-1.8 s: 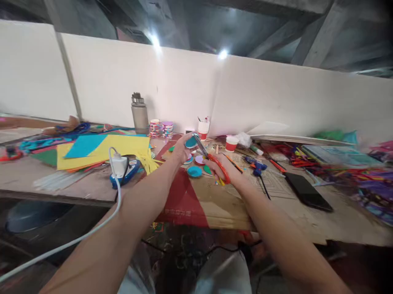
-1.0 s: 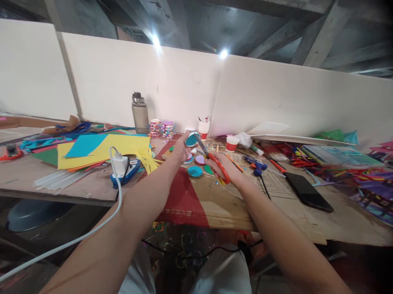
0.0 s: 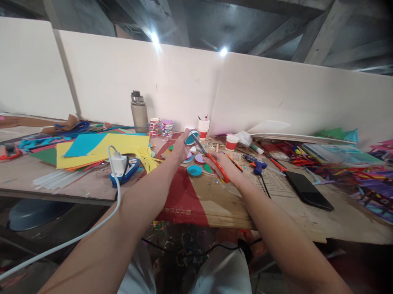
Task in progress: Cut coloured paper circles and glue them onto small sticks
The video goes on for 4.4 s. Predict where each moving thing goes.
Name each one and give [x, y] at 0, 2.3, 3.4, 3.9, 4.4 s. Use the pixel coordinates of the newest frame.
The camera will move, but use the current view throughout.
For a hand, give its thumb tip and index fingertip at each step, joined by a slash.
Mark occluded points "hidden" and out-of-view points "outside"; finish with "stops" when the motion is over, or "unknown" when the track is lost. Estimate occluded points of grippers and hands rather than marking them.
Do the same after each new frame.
right hand: [198, 161]/[206, 165] [201, 159]/[203, 163] [203, 161]/[203, 165] [203, 160]/[203, 161] [211, 156]/[209, 149]

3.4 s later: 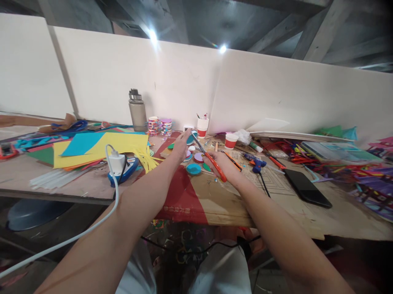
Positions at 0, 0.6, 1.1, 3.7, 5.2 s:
teal paper circle with white rim: [191, 137] [192, 137] hidden [187, 143] [186, 144]
right hand: [202, 159]/[202, 163] [202, 159]/[202, 160] [210, 154]/[208, 148] [220, 156]/[213, 146] [222, 156]/[214, 149]

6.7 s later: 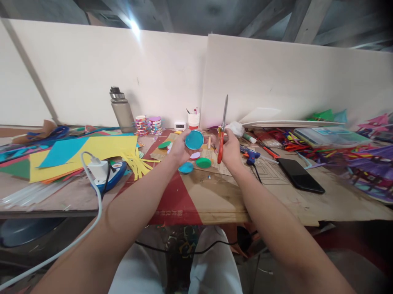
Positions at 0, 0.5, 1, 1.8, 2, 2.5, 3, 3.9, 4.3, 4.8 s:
red and yellow handled scissors: [222, 134] [211, 148] [212, 140] [218, 140] [214, 137] [211, 136] [215, 137] [202, 148] [199, 152] [200, 152]
teal paper circle with white rim: [194, 140] [183, 138] [188, 136] [213, 139] [207, 145] [203, 151] [194, 145] [181, 140] [182, 140] [184, 141]
left hand: [191, 131]/[201, 131] [175, 127]/[187, 128] [180, 127]/[192, 128] [198, 132]/[209, 131] [192, 128]/[206, 137] [204, 141]/[212, 141] [191, 131]/[201, 133] [174, 128]/[185, 128] [175, 124]/[188, 127] [180, 125]/[190, 128]
right hand: [212, 137]/[216, 130] [211, 153]/[209, 150] [203, 142]/[207, 139] [211, 144]/[216, 137] [212, 145]/[214, 136] [211, 143]/[212, 133] [208, 135]/[210, 141] [195, 158]/[200, 155] [190, 157]/[198, 163] [191, 156]/[196, 164]

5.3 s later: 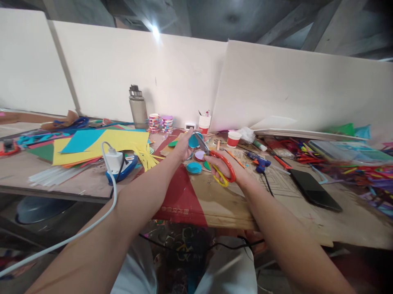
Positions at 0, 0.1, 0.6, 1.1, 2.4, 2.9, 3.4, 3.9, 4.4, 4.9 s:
left hand: [193, 125]/[202, 130] [194, 125]/[202, 130] [194, 125]/[202, 128] [191, 127]/[202, 128] [190, 126]/[203, 127] [188, 125]/[198, 123] [185, 124]/[200, 131] [189, 125]/[203, 131] stops

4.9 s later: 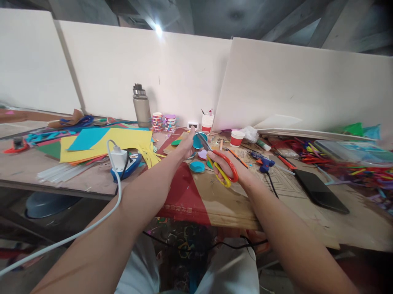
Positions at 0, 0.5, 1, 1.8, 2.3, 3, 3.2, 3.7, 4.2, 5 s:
red and yellow handled scissors: [212, 152] [212, 152] [211, 152] [209, 151] [212, 151] [212, 152] [217, 147] [226, 145] stops
teal paper circle with white rim: [200, 141] [200, 141] [200, 139] [199, 137] [199, 139] [199, 139] [197, 137] [204, 144] [213, 151] [203, 142]
left hand: [194, 125]/[206, 130] [195, 126]/[208, 131] [195, 126]/[207, 128] [193, 126]/[207, 128] [193, 127]/[208, 129] [196, 128]/[207, 129] [194, 127]/[203, 130] [203, 134]/[209, 139] [214, 140]/[222, 144] [200, 131]/[210, 136]
right hand: [204, 154]/[206, 160] [204, 152]/[207, 160] [201, 155]/[209, 163] [202, 154]/[208, 162] [204, 154]/[210, 162] [203, 154]/[211, 163] [212, 146]/[217, 158] [213, 146]/[220, 149] [217, 141]/[222, 146] [217, 143]/[223, 148]

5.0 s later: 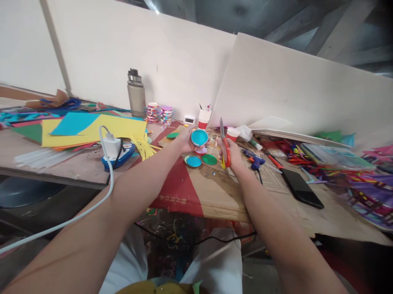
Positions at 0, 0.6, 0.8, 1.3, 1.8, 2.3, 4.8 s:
red and yellow handled scissors: [224, 141] [223, 141] [223, 141] [222, 142] [221, 142] [221, 142] [212, 145]
teal paper circle with white rim: [199, 137] [197, 123] [196, 122] [195, 122] [195, 123] [196, 122] [196, 129]
left hand: [198, 126]/[206, 131] [192, 117]/[203, 114] [187, 114]/[204, 115] [184, 113]/[202, 115] [185, 112]/[203, 116] [184, 113]/[204, 116] [197, 122]/[204, 118]
right hand: [213, 139]/[218, 144] [212, 139]/[218, 145] [212, 139]/[217, 145] [213, 139]/[217, 147] [213, 139]/[216, 146] [213, 140]/[216, 146] [207, 143]/[212, 155]

